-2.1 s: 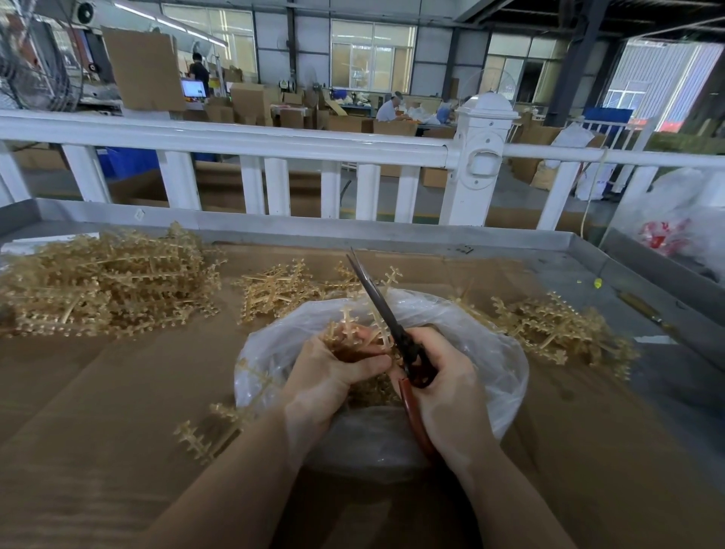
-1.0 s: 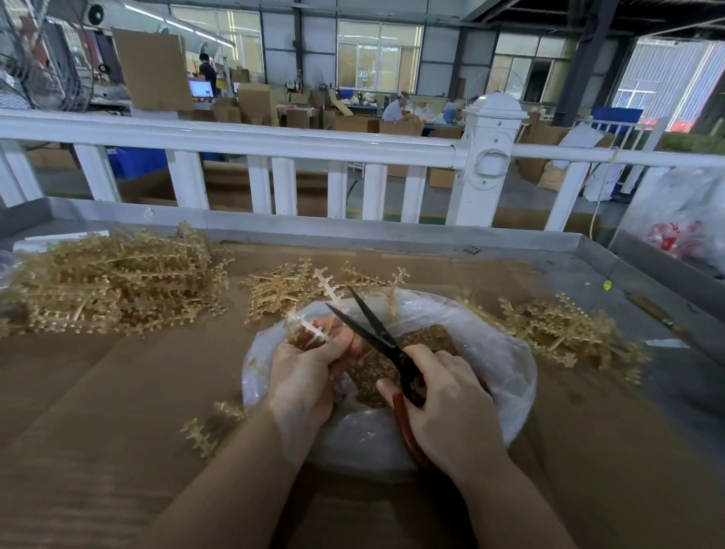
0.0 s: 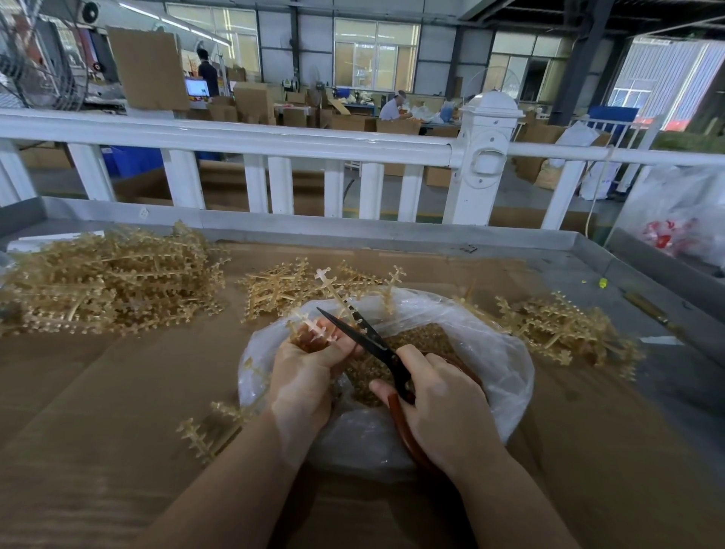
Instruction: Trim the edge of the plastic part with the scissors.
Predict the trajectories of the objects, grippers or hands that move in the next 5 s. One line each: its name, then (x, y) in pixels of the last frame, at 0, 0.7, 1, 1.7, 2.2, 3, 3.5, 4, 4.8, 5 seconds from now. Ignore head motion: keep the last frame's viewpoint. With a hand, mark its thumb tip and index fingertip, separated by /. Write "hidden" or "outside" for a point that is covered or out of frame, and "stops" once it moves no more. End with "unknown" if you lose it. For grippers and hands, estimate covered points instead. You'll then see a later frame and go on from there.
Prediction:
gold branched plastic part: (324, 320) (327, 319) (327, 320) (330, 329) (332, 331) (337, 328) (327, 332) stops
left hand: (353, 346)/(351, 333) (356, 340)/(353, 325) (354, 339)/(354, 324) (352, 336)/(359, 333) (353, 337)/(362, 334) (361, 341)/(361, 341) (343, 320)/(357, 311) (352, 338)/(356, 331) (363, 342)/(366, 335) (356, 336)/(363, 326)

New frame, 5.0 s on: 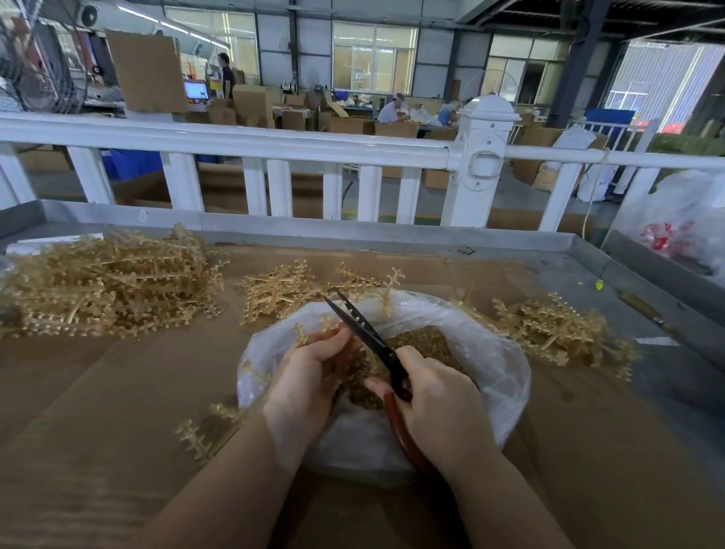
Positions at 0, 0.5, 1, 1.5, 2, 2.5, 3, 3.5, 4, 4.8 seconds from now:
red-handled scissors: (391, 361) (389, 364) (389, 362) (390, 362) (401, 355) (412, 347) (411, 348) (414, 346) (413, 346) (397, 360)
gold branched plastic part: (328, 334) (327, 336) (327, 335) (327, 336) (335, 341) (341, 336) (343, 338) (347, 339) (360, 322) (351, 311)
left hand: (354, 337)/(360, 328) (352, 338)/(353, 335) (356, 337)/(361, 333) (357, 338)/(356, 335) (332, 332)/(353, 315) (305, 334)/(344, 308) (309, 335)/(348, 306) (328, 306)/(372, 310) (369, 342)/(371, 323) (345, 326)/(345, 314)
right hand: (366, 375)/(389, 374) (366, 380)/(384, 373) (363, 377)/(384, 370) (363, 377)/(386, 370) (372, 370)/(391, 357) (384, 358)/(401, 346) (386, 361)/(404, 343) (387, 360)/(405, 343) (386, 360)/(405, 342) (371, 377)/(387, 356)

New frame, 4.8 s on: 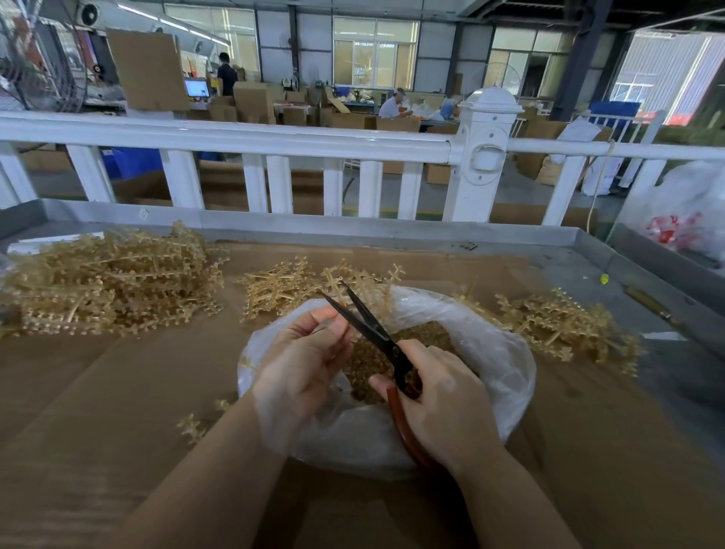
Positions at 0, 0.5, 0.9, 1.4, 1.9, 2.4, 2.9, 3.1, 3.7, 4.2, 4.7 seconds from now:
red-handled scissors: (398, 358) (397, 360) (399, 360) (407, 354) (422, 345) (432, 342) (425, 348) (423, 349) (404, 356) (401, 361) (401, 362)
gold branched plastic part: (351, 308) (355, 312) (360, 312) (360, 314) (371, 327) (386, 326) (382, 323) (381, 325) (356, 303) (351, 307) (348, 313)
left hand: (345, 324)/(345, 310) (352, 329)/(352, 318) (354, 325)/(348, 318) (352, 324)/(338, 306) (366, 331)/(366, 313) (380, 345)/(385, 324) (404, 349)/(402, 326) (409, 358)/(401, 326) (354, 320)/(353, 298) (352, 328)/(354, 310) (352, 327)/(343, 312)
right hand: (372, 374)/(388, 353) (369, 374)/(391, 362) (370, 372)/(390, 363) (377, 365)/(393, 351) (403, 355)/(411, 341) (412, 353)/(414, 332) (407, 360)/(403, 329) (404, 361)/(401, 331) (378, 372)/(391, 351) (374, 378)/(388, 356) (372, 378)/(391, 367)

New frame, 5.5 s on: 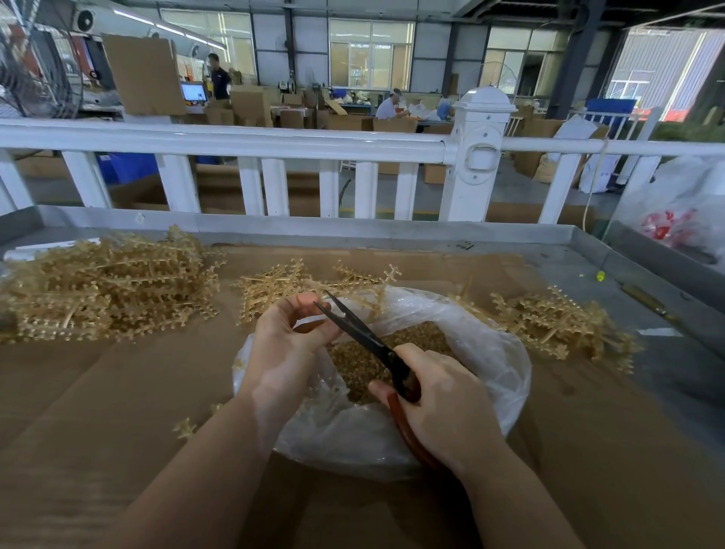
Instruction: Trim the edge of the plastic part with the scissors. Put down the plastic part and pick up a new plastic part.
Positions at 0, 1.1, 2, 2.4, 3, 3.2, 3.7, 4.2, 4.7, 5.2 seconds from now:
red-handled scissors: (394, 363) (395, 363) (395, 365) (393, 366) (397, 360) (396, 362) (396, 364) (397, 366) (412, 354) (407, 353)
gold branched plastic part: (334, 312) (327, 310) (326, 312) (322, 314) (331, 317) (328, 318) (331, 320) (334, 322) (320, 318) (244, 381)
left hand: (340, 325)/(329, 305) (329, 316)/(315, 295) (330, 319)/(316, 297) (330, 325)/(315, 299) (350, 336)/(338, 313) (348, 336)/(335, 314) (355, 338)/(342, 313) (351, 339)/(334, 313) (306, 310)/(289, 303) (229, 326)/(239, 323)
right hand: (369, 381)/(384, 363) (369, 381)/(385, 366) (368, 381)/(388, 371) (369, 384)/(384, 366) (374, 376)/(388, 357) (373, 378)/(386, 357) (368, 382)/(385, 370) (367, 382)/(381, 363) (386, 362)/(400, 355) (380, 364)/(398, 359)

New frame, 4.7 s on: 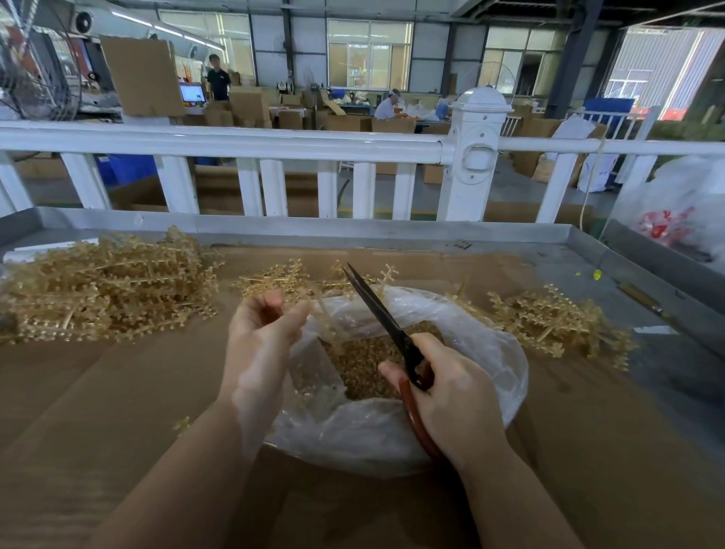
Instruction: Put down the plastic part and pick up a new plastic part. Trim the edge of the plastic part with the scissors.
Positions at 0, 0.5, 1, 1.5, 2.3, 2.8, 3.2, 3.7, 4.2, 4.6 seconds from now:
red-handled scissors: (409, 352) (404, 352) (401, 353) (417, 336) (423, 336) (423, 336) (426, 336) (417, 343) stops
gold branched plastic part: (317, 317) (243, 380) (235, 382) (226, 383) stops
gold branched plastic part: (377, 283) (377, 283) (377, 283) (371, 298) (351, 312) (357, 327) (371, 346) (356, 349) (346, 335) (348, 332)
left hand: (304, 309)/(287, 303) (227, 326)/(238, 323) (257, 325)/(212, 305) (369, 315)/(368, 286) (357, 298)/(327, 299) (354, 330)/(350, 327) (362, 342)/(360, 330) (386, 342)/(387, 345) (360, 323)/(367, 326) (362, 334)/(358, 321)
right hand: (383, 360)/(397, 353) (377, 363)/(395, 358) (375, 366)/(393, 361) (401, 346)/(415, 333) (399, 342)/(417, 333) (398, 343)/(415, 332) (404, 341)/(410, 328) (395, 353)/(403, 328) (385, 351)/(403, 327) (384, 352)/(405, 327)

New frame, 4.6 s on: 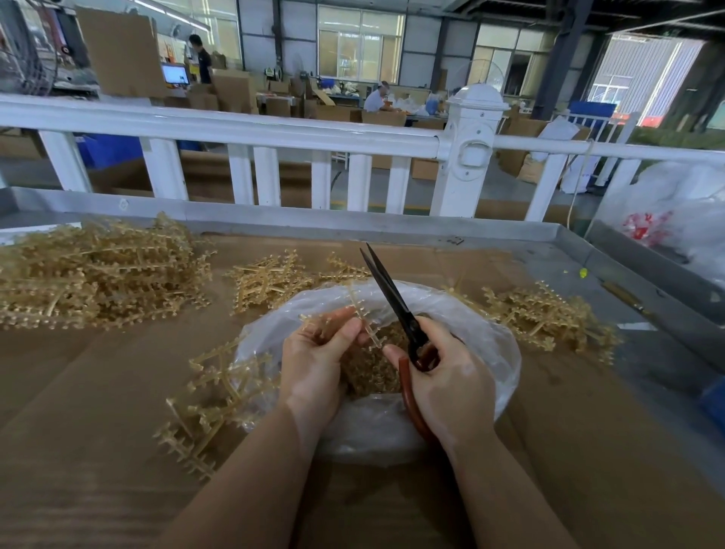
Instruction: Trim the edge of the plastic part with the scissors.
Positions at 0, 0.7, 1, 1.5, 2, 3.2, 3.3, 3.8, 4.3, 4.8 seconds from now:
red-handled scissors: (415, 334) (397, 350) (393, 350) (395, 351) (395, 355) (396, 349) stops
gold branched plastic part: (351, 324) (324, 318) (322, 316) (325, 321) (328, 321) (346, 335) stops
left hand: (362, 325)/(359, 313) (337, 313)/(335, 307) (333, 313)/(332, 308) (341, 316)/(338, 310) (343, 319)/(340, 313) (362, 328)/(360, 324) (360, 328)/(358, 326) (365, 333)/(367, 329) (371, 338)/(371, 334) (365, 338)/(364, 322)
right hand: (385, 344)/(405, 320) (375, 365)/(388, 334) (372, 371)/(386, 336) (373, 369)/(385, 340) (368, 369)/(383, 350) (371, 358)/(389, 349) (370, 359)/(390, 351) (372, 358)/(388, 344) (384, 355)/(389, 342) (382, 353)/(391, 349)

